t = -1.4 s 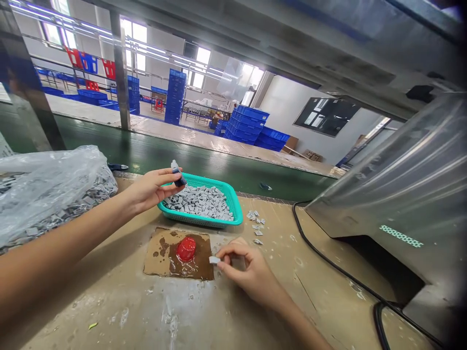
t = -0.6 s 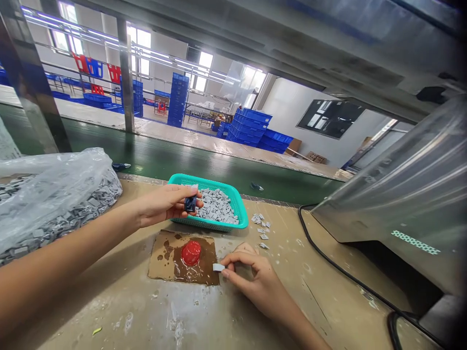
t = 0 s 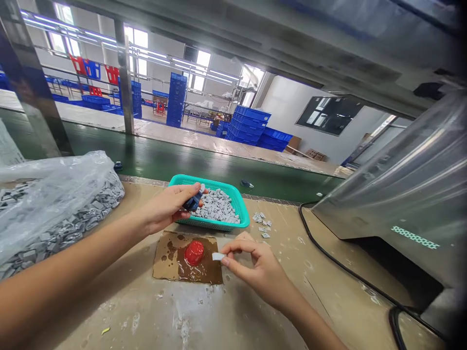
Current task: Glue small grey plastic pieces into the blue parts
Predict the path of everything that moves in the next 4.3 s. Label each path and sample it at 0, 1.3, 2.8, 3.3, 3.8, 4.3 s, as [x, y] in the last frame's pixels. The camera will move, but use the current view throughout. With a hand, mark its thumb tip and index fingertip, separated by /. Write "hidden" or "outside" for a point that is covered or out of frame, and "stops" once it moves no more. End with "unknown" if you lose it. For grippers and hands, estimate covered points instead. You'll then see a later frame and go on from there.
blue part with grey tip: [193, 200] [195, 193] [201, 197] [189, 182] [164, 157] [143, 164]
blue part with grey tip: [247, 184] [247, 184] [247, 184] [247, 184] [247, 184] [173, 152]
small grey plastic piece: [218, 257] [234, 208] [210, 205] hidden hidden hidden
left hand: [204, 183]/[208, 194] [206, 201]/[202, 195] [212, 199]/[212, 191] [188, 180]/[196, 174] [168, 161]/[167, 158] [180, 162]/[178, 161]
right hand: [222, 257]/[220, 258] [231, 214]/[232, 215] [219, 214]/[204, 208] [233, 204]/[224, 192] [234, 209]/[220, 213] [235, 202]/[230, 204]

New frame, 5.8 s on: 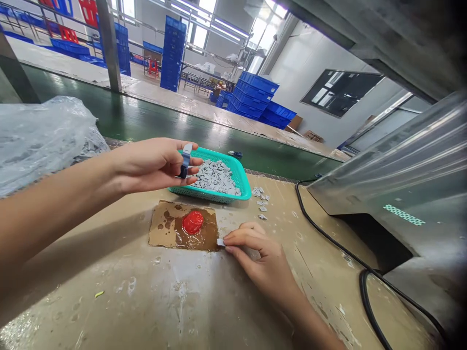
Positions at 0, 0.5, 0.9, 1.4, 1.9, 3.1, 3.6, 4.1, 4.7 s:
blue part with grey tip: [185, 161] [206, 169] [216, 173] [212, 167] [219, 179] [218, 145] [160, 130] [130, 122] [130, 122]
blue part with grey tip: [235, 155] [235, 155] [235, 155] [235, 155] [235, 155] [235, 155] [235, 155] [186, 104] [201, 181]
small grey plastic piece: [220, 242] [218, 242] [231, 224] [228, 213] [230, 192] hidden hidden hidden hidden
small grey plastic piece: hidden hidden hidden hidden hidden hidden hidden [236, 173] [222, 195]
left hand: [179, 174]/[200, 151] [199, 172]/[214, 158] [215, 189]/[220, 181] [215, 183]/[221, 176] [223, 195]/[221, 176] [214, 152]/[213, 140] [154, 132]/[150, 110] [186, 120]/[188, 124] [238, 203]/[225, 197]
right hand: [229, 244]/[222, 248] [229, 241]/[221, 247] [243, 226]/[232, 231] [235, 217]/[226, 224] [235, 188]/[231, 185] [244, 188]/[240, 167] [235, 187]/[221, 186] [247, 170]/[241, 167] [242, 198]/[229, 202]

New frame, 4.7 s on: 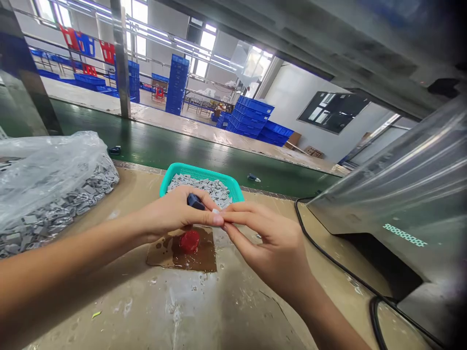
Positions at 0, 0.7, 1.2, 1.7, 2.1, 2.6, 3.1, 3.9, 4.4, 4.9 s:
blue part with grey tip: [195, 202] [198, 189] [230, 233] [238, 196] [226, 179] [224, 196] [214, 207] [213, 194] [225, 210] [229, 204]
small grey plastic piece: [217, 213] outside outside [253, 241] [229, 207] [227, 209] [221, 220] [218, 259] [244, 235] [231, 216]
left hand: [226, 222]/[216, 217] [193, 178]/[203, 169] [214, 218]/[222, 200] [227, 207]/[244, 203] [227, 211]/[230, 207] [231, 223]/[226, 219] [227, 239]/[226, 228] [218, 197]/[214, 203] [223, 230]/[224, 223] [231, 225]/[230, 219]
right hand: [230, 218]/[218, 221] [255, 244]/[247, 242] outside [255, 243]/[254, 249] [235, 210]/[231, 216] [239, 220]/[223, 220] [239, 229]/[226, 233] [227, 259]/[220, 266] [247, 242]/[241, 243] [243, 225]/[233, 223]

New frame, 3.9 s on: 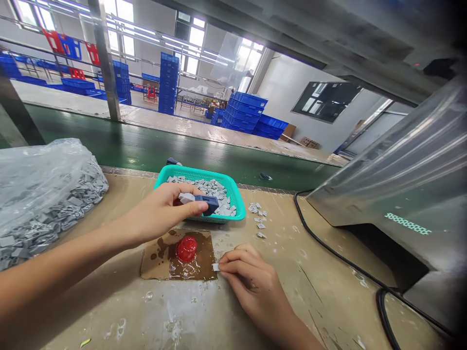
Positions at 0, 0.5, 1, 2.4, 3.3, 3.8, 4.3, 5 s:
blue part with grey tip: [201, 203] [215, 222] [217, 216] [160, 139] [135, 147] [135, 147] [135, 147] hidden
blue part with grey tip: [174, 162] [174, 162] [174, 162] [174, 162] [196, 211] [196, 231] [188, 197] [204, 226]
small grey plastic piece: [216, 267] [241, 243] [225, 223] hidden hidden hidden hidden hidden
small grey plastic piece: hidden hidden hidden hidden [218, 208] [225, 248] [215, 266] [219, 228]
left hand: [212, 202]/[207, 207] [218, 237]/[220, 229] [226, 232]/[225, 224] [165, 141]/[167, 143] [219, 203]/[212, 207] [225, 234]/[212, 242] [197, 209]/[205, 195] [215, 241]/[199, 229]
right hand: [226, 265]/[219, 274] [245, 248]/[239, 251] [239, 231]/[228, 230] [221, 201]/[207, 196] [224, 208]/[222, 206] [234, 249]/[223, 249] [224, 265]/[216, 269] [224, 233]/[222, 231]

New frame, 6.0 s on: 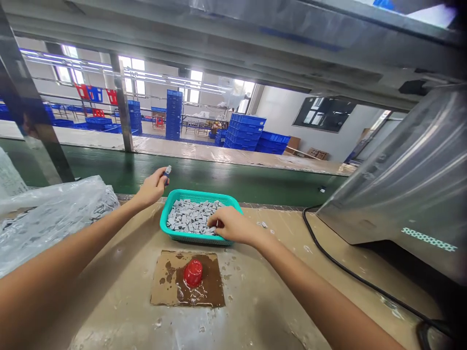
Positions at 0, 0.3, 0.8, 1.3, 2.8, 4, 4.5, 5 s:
blue part with grey tip: [166, 174] [172, 189] [172, 189] [172, 189] [172, 189] hidden hidden hidden
blue part with grey tip: [211, 189] [198, 191] [175, 195] [188, 257] [194, 226] [207, 252] [199, 239] [171, 200]
small grey plastic piece: hidden hidden [223, 242] [213, 256] [222, 281] [212, 257] [205, 240] hidden
left hand: [169, 179]/[174, 172] [169, 184]/[167, 180] [184, 194]/[186, 194] [203, 255]/[211, 257] [201, 238]/[205, 228] [210, 264]/[209, 257] [209, 252]/[202, 245] [173, 200]/[179, 194]
right hand: [220, 227]/[209, 229] [230, 223]/[221, 225] [231, 241]/[221, 240] [219, 254]/[211, 252] [235, 284]/[226, 291] [220, 259]/[211, 264] [212, 260]/[202, 245] [227, 234]/[228, 209]

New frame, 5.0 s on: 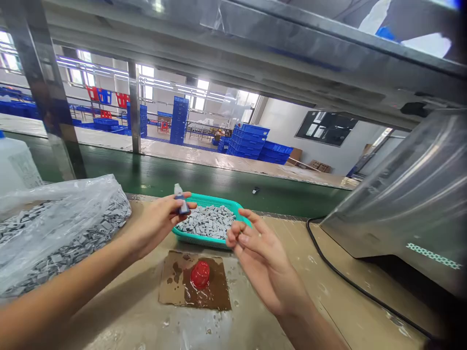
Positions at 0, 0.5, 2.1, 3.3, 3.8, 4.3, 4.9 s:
blue part with grey tip: [181, 200] [159, 179] [168, 184] hidden hidden hidden hidden
dark part with white tip: [255, 191] [255, 191] [255, 191] [255, 191] [255, 191] [220, 180] [192, 173]
left hand: [185, 200]/[190, 195] [165, 186]/[163, 182] [252, 256]/[257, 271] [258, 246]/[248, 258] outside [199, 170]/[199, 166] [186, 178]/[185, 178]
right hand: [239, 236]/[239, 212] [278, 250]/[272, 237] [253, 265]/[254, 258] unknown

